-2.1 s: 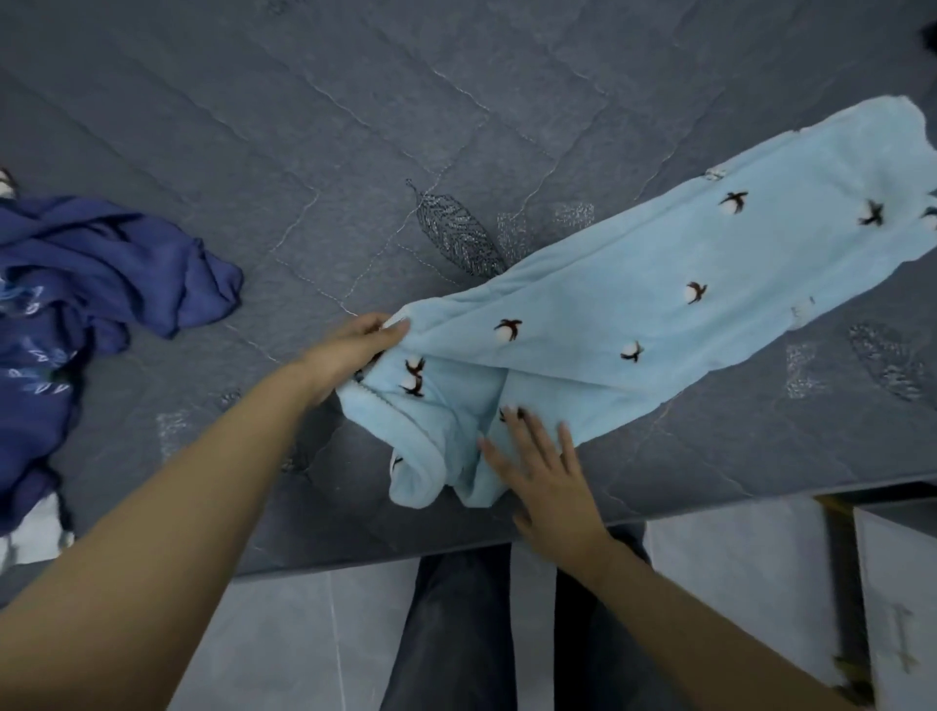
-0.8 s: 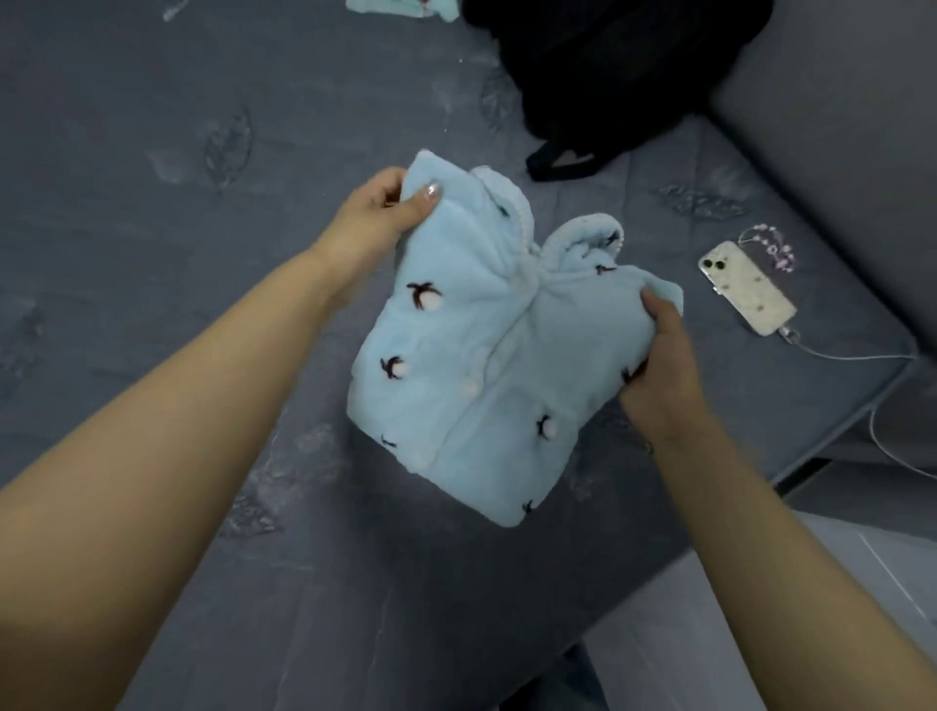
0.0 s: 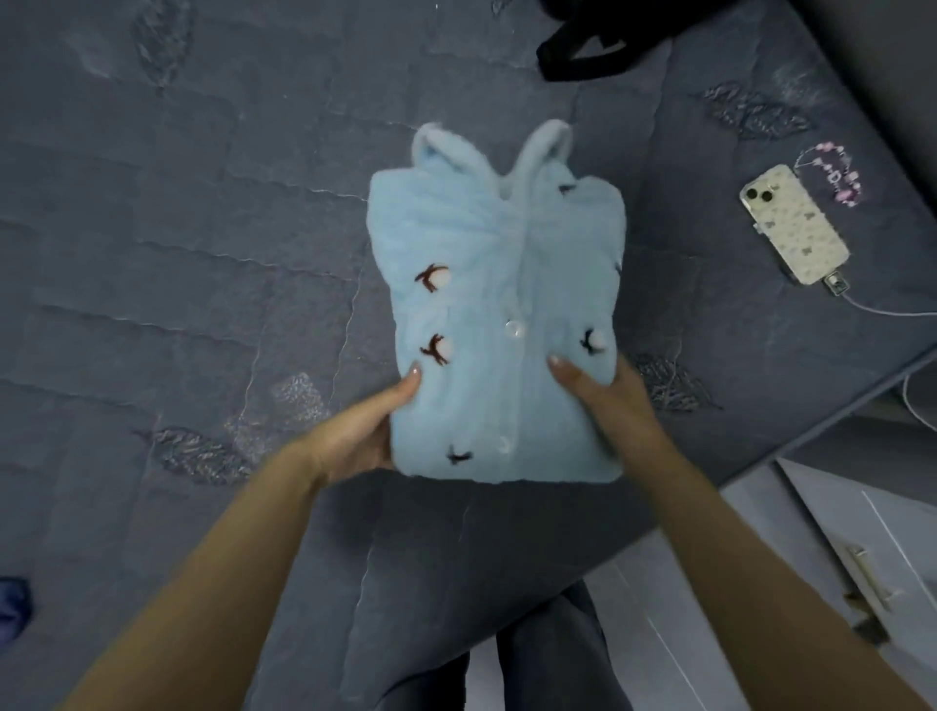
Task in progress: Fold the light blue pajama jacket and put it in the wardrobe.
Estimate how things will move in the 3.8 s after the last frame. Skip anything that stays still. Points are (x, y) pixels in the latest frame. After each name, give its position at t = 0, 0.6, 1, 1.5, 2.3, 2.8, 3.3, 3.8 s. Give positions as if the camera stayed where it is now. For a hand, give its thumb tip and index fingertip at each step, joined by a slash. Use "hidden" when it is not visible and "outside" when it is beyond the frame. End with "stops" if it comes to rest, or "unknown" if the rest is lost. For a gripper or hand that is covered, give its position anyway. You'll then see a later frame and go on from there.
light blue pajama jacket: (505, 325) (510, 343) (503, 347) (503, 347) (505, 357) outside hidden hidden
left hand: (428, 372)/(458, 385) (418, 502)/(429, 508) (448, 481)/(403, 426) (497, 340)/(479, 300) (462, 362)/(468, 362) outside unknown
right hand: (550, 355)/(561, 334) (639, 437)/(637, 421) (648, 398)/(658, 349) (529, 327)/(533, 281) (545, 329)/(539, 314) outside/(376, 616) unknown

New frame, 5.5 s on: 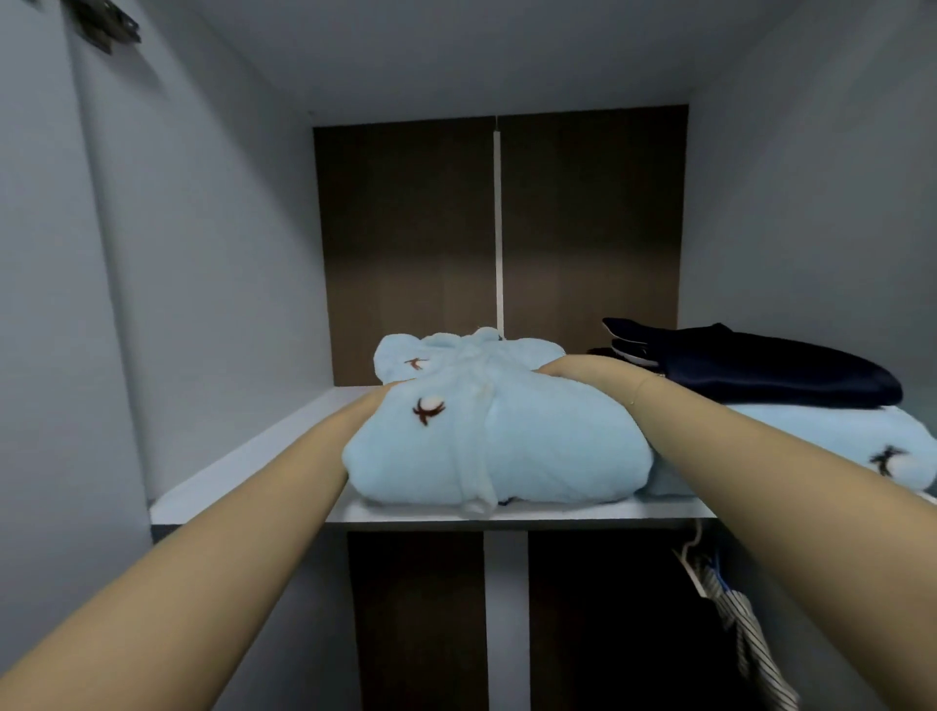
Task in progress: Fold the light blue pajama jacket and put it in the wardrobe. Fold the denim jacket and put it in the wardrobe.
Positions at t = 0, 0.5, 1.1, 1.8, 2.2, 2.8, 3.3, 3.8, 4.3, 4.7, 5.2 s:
light blue pajama jacket: (490, 428) (499, 432) (496, 432) (522, 440) (522, 440) hidden hidden hidden hidden hidden hidden
right hand: (522, 369)/(527, 371) (488, 373)/(465, 381) (522, 376)/(520, 369) outside unknown

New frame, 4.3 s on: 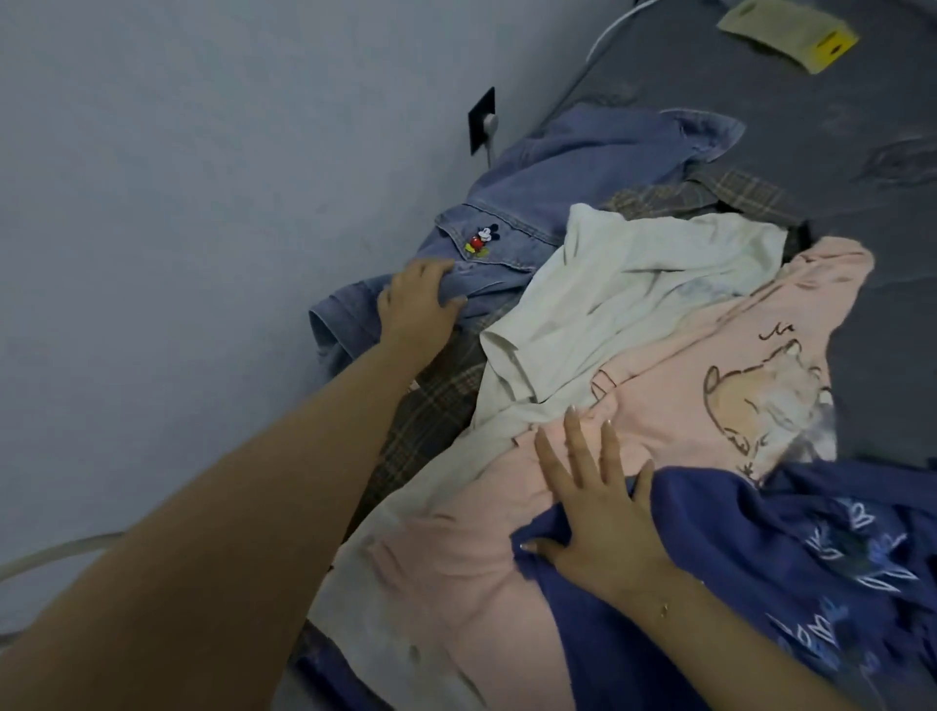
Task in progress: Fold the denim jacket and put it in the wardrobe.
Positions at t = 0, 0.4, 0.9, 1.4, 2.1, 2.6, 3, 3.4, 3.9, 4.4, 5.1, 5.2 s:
blue denim jacket: (505, 220) (516, 225) (606, 192) outside outside outside outside outside outside hidden hidden hidden
left hand: (463, 294)/(449, 264) (473, 290)/(479, 295) outside unknown
right hand: (517, 535)/(550, 426) (517, 534)/(547, 425) (745, 546)/(697, 501) outside outside outside outside unknown

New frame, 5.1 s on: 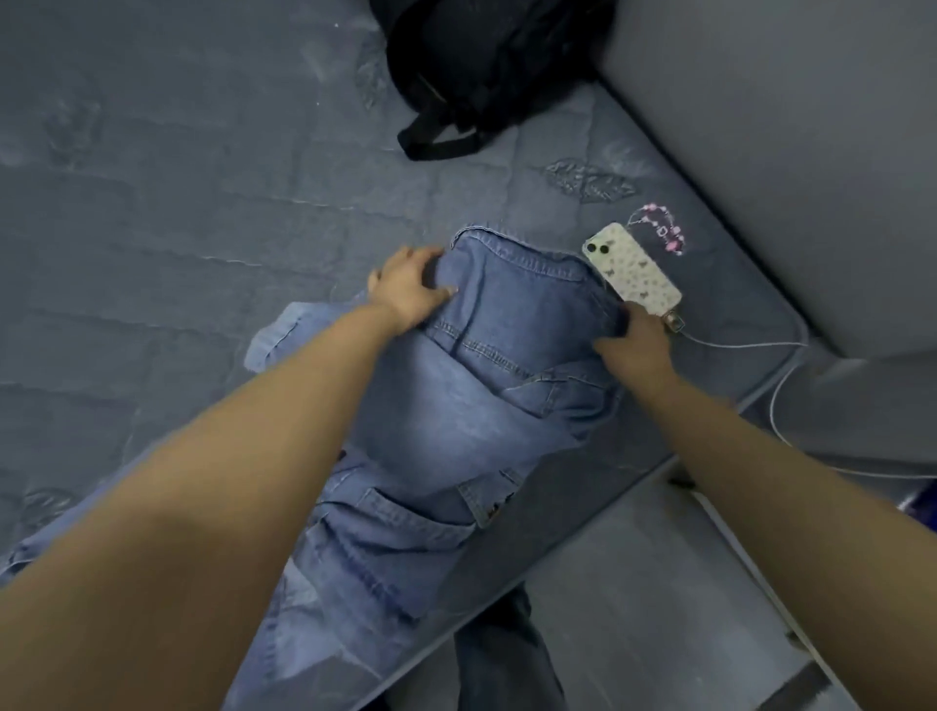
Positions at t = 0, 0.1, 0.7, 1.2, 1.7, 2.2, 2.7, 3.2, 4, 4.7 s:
blue denim jacket: (432, 425) (422, 429) (350, 465) (353, 493) (381, 463) (364, 410) (344, 378) (350, 404) (225, 475) (224, 537)
left hand: (452, 283)/(437, 248) (420, 326)/(408, 294) (241, 546)/(237, 525) (242, 535)/(250, 514) (282, 394)/(264, 374) (184, 280)/(184, 298) (246, 290)/(214, 283) (206, 400)/(189, 416) (14, 513)/outside (126, 578)/(154, 561)
right hand: (599, 340)/(612, 316) (569, 361)/(582, 318) (376, 521)/(374, 533) (556, 678)/(562, 635) (398, 383)/(393, 372) (330, 275)/(364, 272) (352, 221)/(362, 179) (296, 336)/(288, 293) (276, 684)/(272, 650) outside

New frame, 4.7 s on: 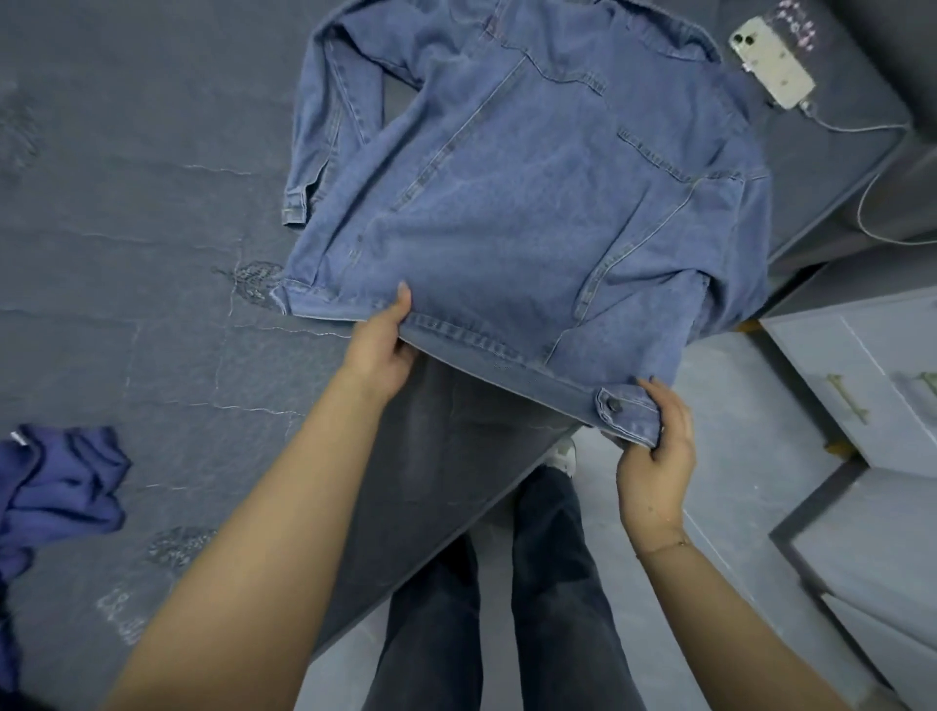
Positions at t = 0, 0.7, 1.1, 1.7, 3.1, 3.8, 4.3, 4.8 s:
blue denim jacket: (542, 205) (527, 223) (518, 232) (531, 231) (554, 248) (551, 241) (551, 241) (602, 213)
left hand: (413, 284)/(421, 282) (492, 440)/(484, 451) (562, 443)/(557, 451) (559, 450)/(541, 436) (561, 499)/(543, 470) (606, 352)/(575, 328) (641, 43)/(626, 46) (590, 24)/(566, 50)
right hand: (638, 446)/(636, 383) (636, 433)/(626, 411) (717, 329)/(748, 295) (803, 220)/(787, 244) (753, 328)/(744, 319) (754, 300)/(741, 294) (730, 149)/(750, 160) (756, 98)/(749, 97)

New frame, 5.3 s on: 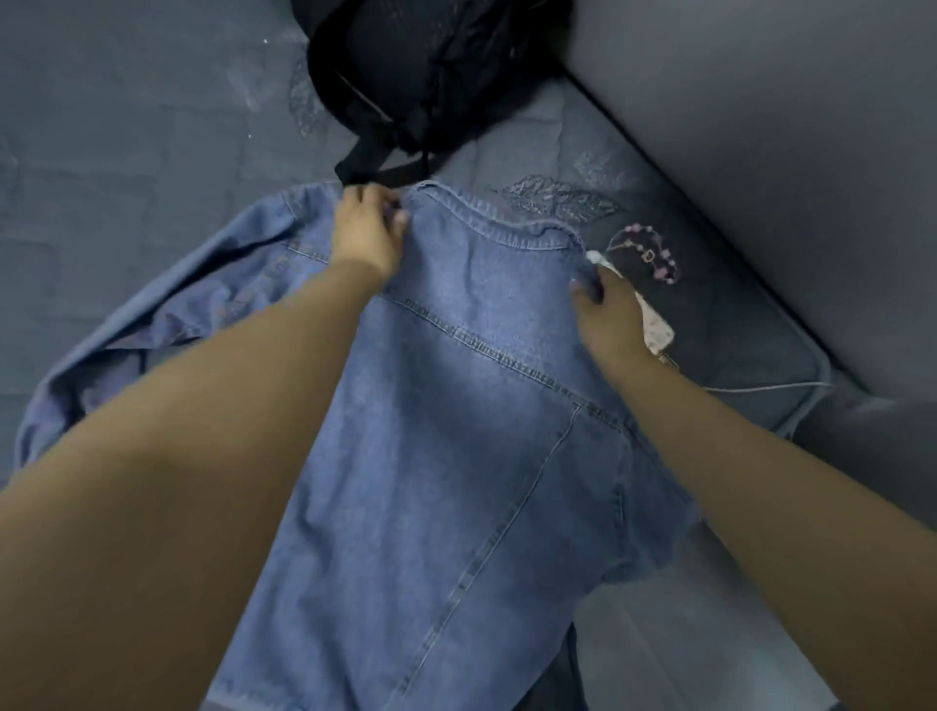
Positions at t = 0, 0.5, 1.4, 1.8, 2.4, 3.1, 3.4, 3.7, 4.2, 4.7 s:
blue denim jacket: (425, 440) (384, 452) (326, 496) (327, 495) (277, 498) (232, 541) (239, 528) (237, 535) (295, 532) (301, 568)
left hand: (397, 217)/(387, 210) (246, 474)/(230, 437) (86, 529)/(63, 555) (156, 554)/(135, 549) (2, 499)/(7, 466) (162, 656)/(176, 604) (231, 683)/(242, 620) (308, 702)/(321, 690) outside/(311, 677) outside
right hand: (575, 282)/(590, 269) (417, 552)/(432, 505) outside outside outside/(285, 704) outside outside (509, 633)/(526, 600) (565, 463)/(570, 472) (615, 533)/(620, 514)

